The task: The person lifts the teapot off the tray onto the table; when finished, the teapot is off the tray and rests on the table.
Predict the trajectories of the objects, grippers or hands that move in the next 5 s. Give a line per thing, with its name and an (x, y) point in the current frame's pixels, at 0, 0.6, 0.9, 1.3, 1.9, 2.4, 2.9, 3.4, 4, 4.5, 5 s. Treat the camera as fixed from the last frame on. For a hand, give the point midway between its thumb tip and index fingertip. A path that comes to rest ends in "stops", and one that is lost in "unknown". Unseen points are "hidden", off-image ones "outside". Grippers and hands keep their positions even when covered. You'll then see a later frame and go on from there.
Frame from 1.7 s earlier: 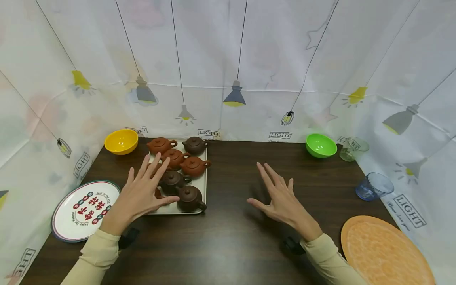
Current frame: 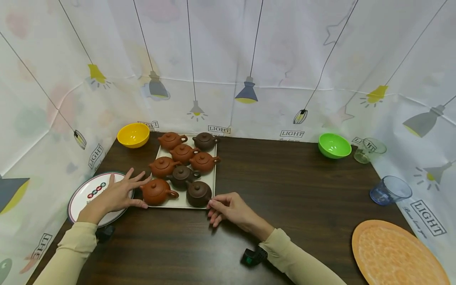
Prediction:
dark brown round clay teapot: (199, 193) (236, 165) (241, 144) (234, 145) stops
large red round clay teapot: (156, 192) (156, 192) (156, 192) (156, 192) (156, 192) (156, 192) (156, 190) (158, 191) (198, 198) (239, 184) (262, 152)
right hand: (216, 204) (249, 176) (251, 155) (244, 152) (237, 159) (189, 190) (179, 194) (181, 196) (221, 204) (261, 193) (276, 161)

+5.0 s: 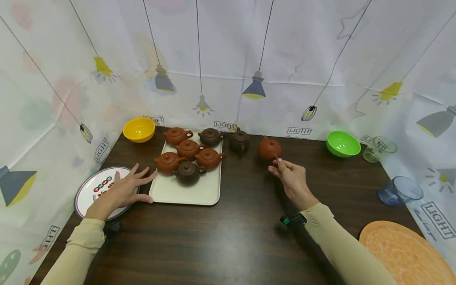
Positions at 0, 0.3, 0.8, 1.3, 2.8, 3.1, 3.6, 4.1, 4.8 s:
large red round clay teapot: (269, 150) (265, 141) stops
dark brown clay teapot: (187, 173) (187, 173) (187, 173) (187, 173) (204, 184) (223, 186) (259, 192) (279, 186) (291, 159)
right hand: (283, 159) (277, 150) (275, 149) (241, 167) (224, 194) (242, 198) (277, 204) (295, 197) (301, 168)

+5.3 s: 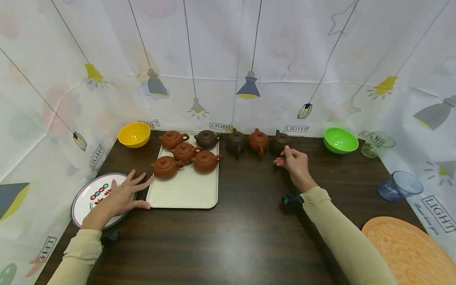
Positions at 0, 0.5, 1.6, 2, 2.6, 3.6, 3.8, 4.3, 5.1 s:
red clay teapot: (205, 162) (205, 162) (204, 164) (211, 175) (252, 187) (315, 155) (308, 147) (302, 144) (301, 144)
right hand: (288, 150) (271, 159) (224, 168) (234, 180) (275, 194) (329, 164) (321, 154) (314, 150) (275, 161)

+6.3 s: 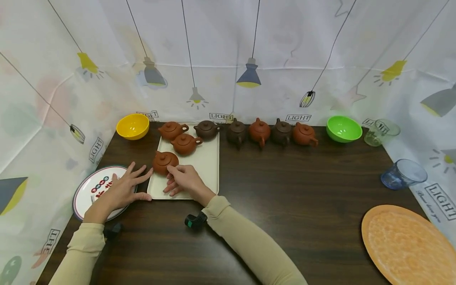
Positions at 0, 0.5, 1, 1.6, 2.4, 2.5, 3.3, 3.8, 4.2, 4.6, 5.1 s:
red clay teapot: (165, 163) (171, 162) (197, 157) (239, 156) stops
red clay teapot: (185, 144) (185, 144) (185, 144) (185, 144) (185, 144) (185, 144) (185, 144) (183, 147) (183, 149) (188, 163) (229, 188)
right hand: (177, 172) (184, 173) (212, 170) (255, 166) (261, 158) (263, 158) (214, 143) (201, 149) (200, 153) (207, 168) (251, 196)

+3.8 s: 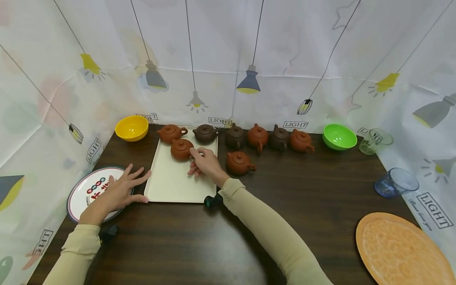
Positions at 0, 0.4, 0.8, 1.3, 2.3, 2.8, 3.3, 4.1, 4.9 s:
red clay teapot: (182, 150) (182, 151) (186, 165) (227, 192) (269, 167) stops
right hand: (200, 152) (199, 156) (206, 171) (248, 200) (285, 173) (288, 170) (284, 152) (225, 129) (222, 133)

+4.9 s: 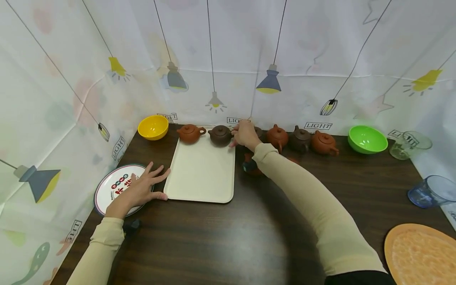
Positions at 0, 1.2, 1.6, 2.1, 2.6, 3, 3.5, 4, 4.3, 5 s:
dark brown squat clay teapot: (220, 135) (299, 153) (322, 163) (318, 167) stops
right hand: (239, 133) (322, 153) (344, 164) (341, 168) (314, 156) (263, 145) (239, 143) (241, 145) (236, 144) (208, 129)

